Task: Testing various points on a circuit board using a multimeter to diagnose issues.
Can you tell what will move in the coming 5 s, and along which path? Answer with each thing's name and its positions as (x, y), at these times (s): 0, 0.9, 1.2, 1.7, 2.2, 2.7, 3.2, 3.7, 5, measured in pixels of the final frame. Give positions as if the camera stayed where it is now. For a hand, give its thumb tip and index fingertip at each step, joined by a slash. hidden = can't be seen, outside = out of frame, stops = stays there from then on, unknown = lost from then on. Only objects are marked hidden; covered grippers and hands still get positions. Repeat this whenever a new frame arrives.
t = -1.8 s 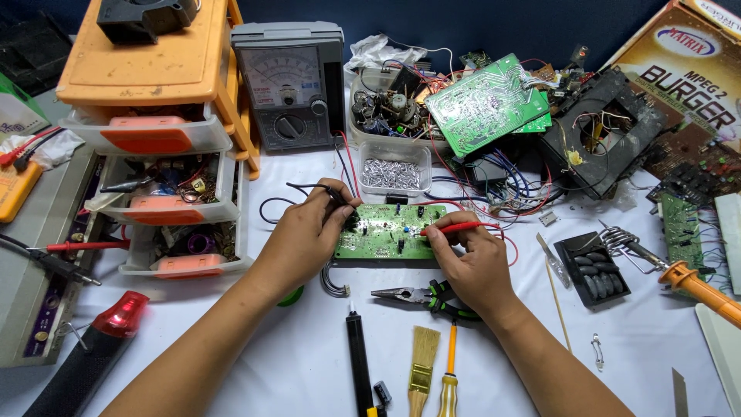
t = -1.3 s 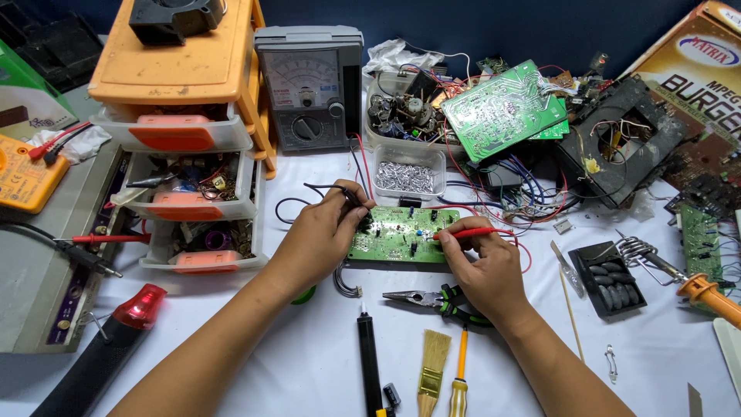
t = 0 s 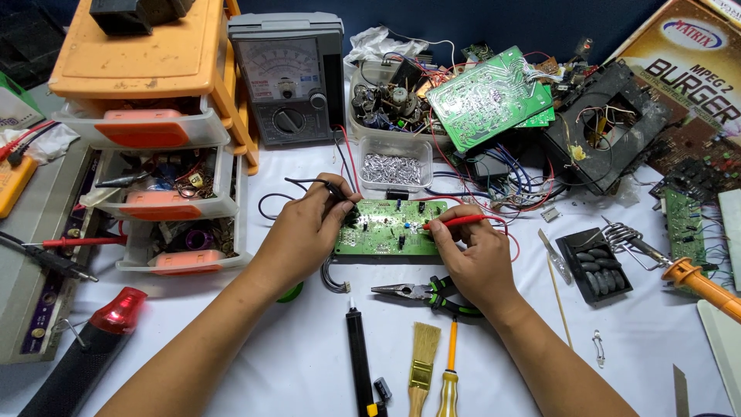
right hand: (440, 223)/(444, 220) (438, 223)/(442, 220) (438, 224)/(442, 219) (440, 224)/(445, 220) (435, 230)/(438, 224) (432, 228)/(436, 222) (432, 228)/(435, 222) (431, 229)/(434, 223) (426, 235)/(427, 231)

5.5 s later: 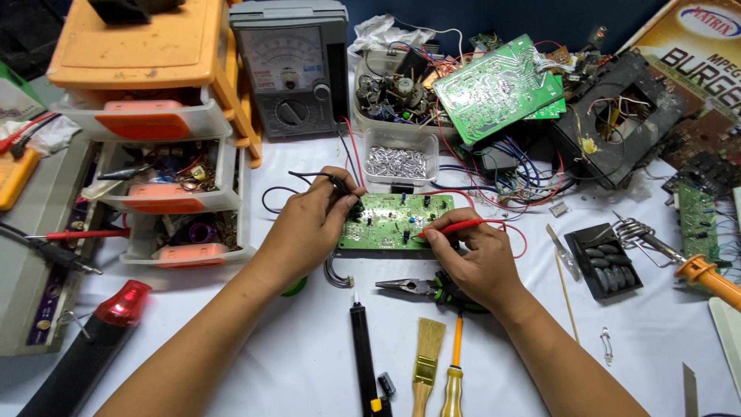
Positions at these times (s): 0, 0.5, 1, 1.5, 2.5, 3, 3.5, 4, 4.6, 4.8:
red multimeter probe: (455, 227) (456, 228) (455, 228) (455, 228) (463, 210) (458, 217) (456, 218) stops
right hand: (431, 231)/(434, 226) (430, 231)/(434, 227) (431, 231)/(435, 228) (431, 232)/(435, 228) (441, 214)/(442, 212) (434, 223)/(437, 221) (430, 225)/(433, 224) stops

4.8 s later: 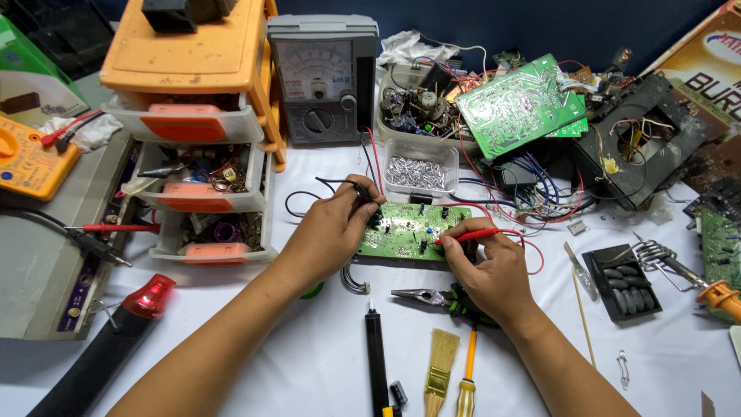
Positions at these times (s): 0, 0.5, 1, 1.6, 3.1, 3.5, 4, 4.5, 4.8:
red multimeter probe: (472, 235) (472, 235) (471, 233) (470, 235) (483, 199) (469, 207) stops
right hand: (447, 238)/(449, 236) (447, 239)/(449, 236) (447, 239)/(450, 238) (445, 238)/(448, 234) (458, 202)/(463, 196) (442, 207)/(447, 202) stops

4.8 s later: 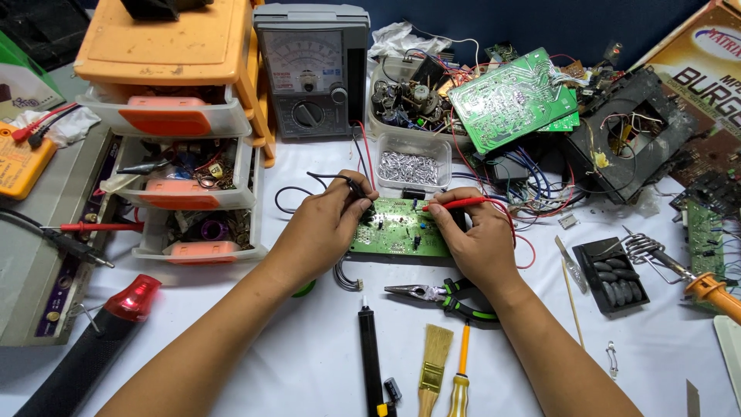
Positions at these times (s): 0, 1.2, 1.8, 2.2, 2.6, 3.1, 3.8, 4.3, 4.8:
red multimeter probe: (459, 203) (460, 202) (455, 203) (454, 203) (454, 205) (454, 204) (454, 204) (473, 197) (470, 196)
right hand: (433, 206)/(437, 200) (431, 206)/(435, 200) (429, 206)/(431, 201) (428, 207)/(431, 204) (427, 206)/(431, 204) (429, 207)/(431, 205) (427, 207)/(431, 205) (448, 198)/(452, 197) (448, 197)/(451, 196)

